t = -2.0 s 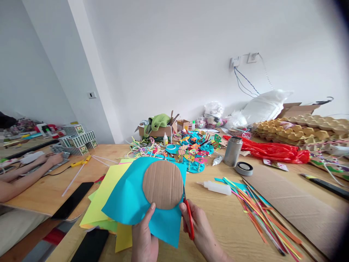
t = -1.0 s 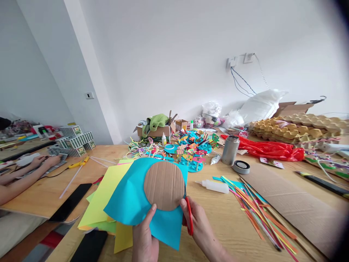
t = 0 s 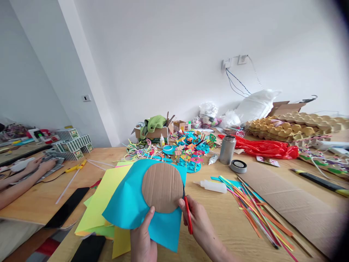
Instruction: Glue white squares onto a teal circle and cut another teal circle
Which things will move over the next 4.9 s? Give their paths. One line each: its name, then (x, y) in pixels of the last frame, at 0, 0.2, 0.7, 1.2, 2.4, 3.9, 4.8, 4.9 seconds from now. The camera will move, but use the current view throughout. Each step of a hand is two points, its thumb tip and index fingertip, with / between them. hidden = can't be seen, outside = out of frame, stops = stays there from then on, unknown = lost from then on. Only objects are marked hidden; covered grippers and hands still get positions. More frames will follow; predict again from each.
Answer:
round cardboard template: (162, 188) (162, 188) (163, 188) (163, 188) (166, 190) (168, 191) (171, 193) (171, 193)
teal paper sheet: (148, 201) (148, 201) (148, 201) (147, 201) (151, 201) (154, 200) stops
red-handled scissors: (187, 207) (187, 207) (189, 204) (189, 204) (193, 200) (198, 199) (203, 199) (204, 199)
right hand: (177, 198)/(183, 212) (177, 198)/(182, 212) (178, 195)/(186, 209) (177, 197)/(188, 209) (182, 193)/(190, 206) (184, 193)/(196, 205) (188, 196)/(202, 204) (189, 197)/(203, 205)

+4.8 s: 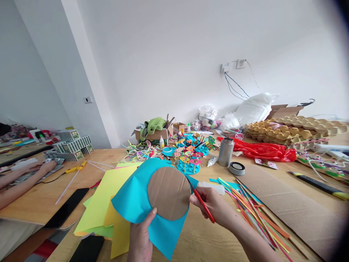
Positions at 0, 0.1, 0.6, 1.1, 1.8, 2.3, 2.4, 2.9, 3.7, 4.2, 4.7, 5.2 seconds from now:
round cardboard template: (169, 194) (169, 194) (170, 194) (173, 196) (175, 198) (176, 198) (177, 199) (178, 198) (179, 202) (180, 203) stops
red-handled scissors: (200, 199) (201, 200) (204, 200) (208, 201) (212, 202) (212, 202) (212, 202) (213, 202) (214, 203) stops
right hand: (186, 197)/(199, 205) (187, 197)/(200, 205) (189, 197)/(204, 205) (191, 198)/(208, 206) (195, 203)/(214, 208) (195, 202)/(214, 206) (195, 202)/(214, 207) (196, 203)/(217, 205) (198, 206)/(219, 206) (199, 208)/(219, 207) (200, 208)/(219, 207) (202, 209)/(220, 207)

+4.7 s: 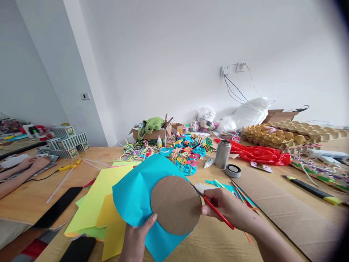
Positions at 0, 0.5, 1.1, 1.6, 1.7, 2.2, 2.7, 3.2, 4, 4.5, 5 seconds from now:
round cardboard template: (176, 205) (177, 206) (177, 206) (179, 208) (179, 208) (179, 208) (179, 210) (180, 211) (181, 214) (182, 216) (183, 218)
left hand: (154, 210)/(148, 198) (153, 211)/(147, 197) (155, 212)/(148, 197) (156, 213)/(151, 199) (156, 212)/(151, 199) (157, 211)/(151, 199) (156, 211)/(149, 196) (157, 212)/(148, 196) (158, 214)/(153, 200) stops
right hand: (196, 211)/(215, 210) (197, 212)/(216, 210) (197, 211)/(216, 209) (197, 211)/(216, 210) (197, 210)/(216, 210) (198, 211)/(216, 210) (199, 212)/(216, 213) (199, 212)/(217, 214) (199, 212)/(218, 213) (202, 216)/(219, 217) unknown

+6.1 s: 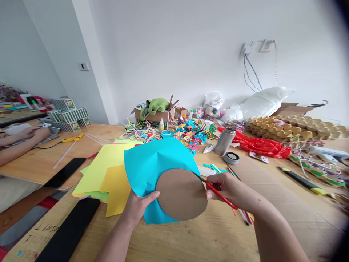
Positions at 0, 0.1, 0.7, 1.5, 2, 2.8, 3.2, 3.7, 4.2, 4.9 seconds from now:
round cardboard template: (182, 194) (181, 193) (182, 195) (166, 164) (169, 142) (174, 150) (175, 151) (174, 150) (174, 150) (180, 153)
teal paper sheet: (160, 178) (159, 177) (160, 175) (161, 152) (162, 132) (167, 142) (168, 142) (166, 142) (167, 141) (173, 142)
red-handled scissors: (215, 191) (219, 193) (208, 179) (200, 170) (197, 184) (203, 176) (205, 174) (204, 176) (204, 175) (210, 172)
left hand: (161, 189)/(157, 178) (159, 188)/(156, 178) (159, 190)/(157, 178) (165, 171)/(160, 157) (168, 147)/(161, 139) (175, 155)/(170, 147) (176, 157)/(171, 148) (174, 155)/(170, 148) (174, 156)/(170, 148) (180, 159)/(174, 149)
right hand: (201, 195)/(213, 198) (204, 198)/(214, 201) (194, 182)/(202, 183) (190, 166)/(188, 169) (187, 170)/(188, 186) (195, 160)/(191, 178) (198, 158)/(193, 177) (193, 160)/(194, 179) (193, 160)/(195, 179) (200, 157)/(200, 175)

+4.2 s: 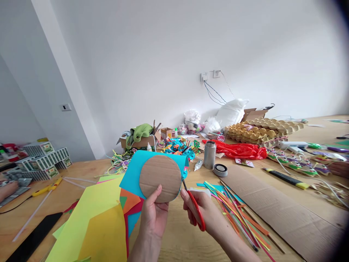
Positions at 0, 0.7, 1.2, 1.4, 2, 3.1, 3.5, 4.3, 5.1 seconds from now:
round cardboard template: (160, 179) (167, 181) (168, 182) (168, 182) (168, 183) stops
teal paper sheet: (152, 171) (158, 171) (159, 171) (158, 171) (159, 170) (161, 169) stops
red-handled scissors: (193, 203) (197, 198) (197, 196) (197, 196) (198, 197) (200, 197) (201, 197) (202, 199) (203, 199)
left hand: (161, 186)/(156, 177) (167, 189)/(161, 178) (168, 189)/(161, 178) (168, 189)/(161, 178) (169, 189)/(162, 178) (169, 188)/(160, 176) (168, 189)/(159, 176) stops
right hand: (179, 188)/(186, 209) (184, 183)/(190, 203) (184, 184)/(191, 202) (184, 184)/(190, 203) (186, 184)/(193, 203) (185, 189)/(199, 202) (185, 190)/(200, 202) (186, 191)/(201, 203) (186, 193)/(204, 204)

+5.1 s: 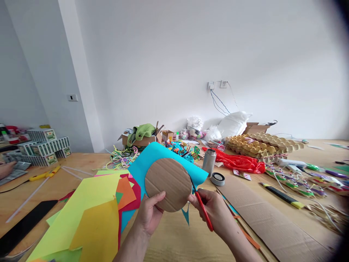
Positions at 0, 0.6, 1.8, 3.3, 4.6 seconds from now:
round cardboard template: (168, 185) (169, 185) (169, 188) (170, 191) (171, 193)
teal paper sheet: (163, 167) (164, 168) (166, 168) (170, 171) (175, 171)
left hand: (165, 190)/(158, 175) (165, 192)/(159, 175) (164, 194)/(161, 176) (163, 197)/(162, 178) (165, 198)/(164, 178)
right hand: (184, 195)/(200, 208) (185, 196)/(200, 208) (185, 200)/(203, 209) (188, 208)/(205, 212) (187, 209)/(205, 214)

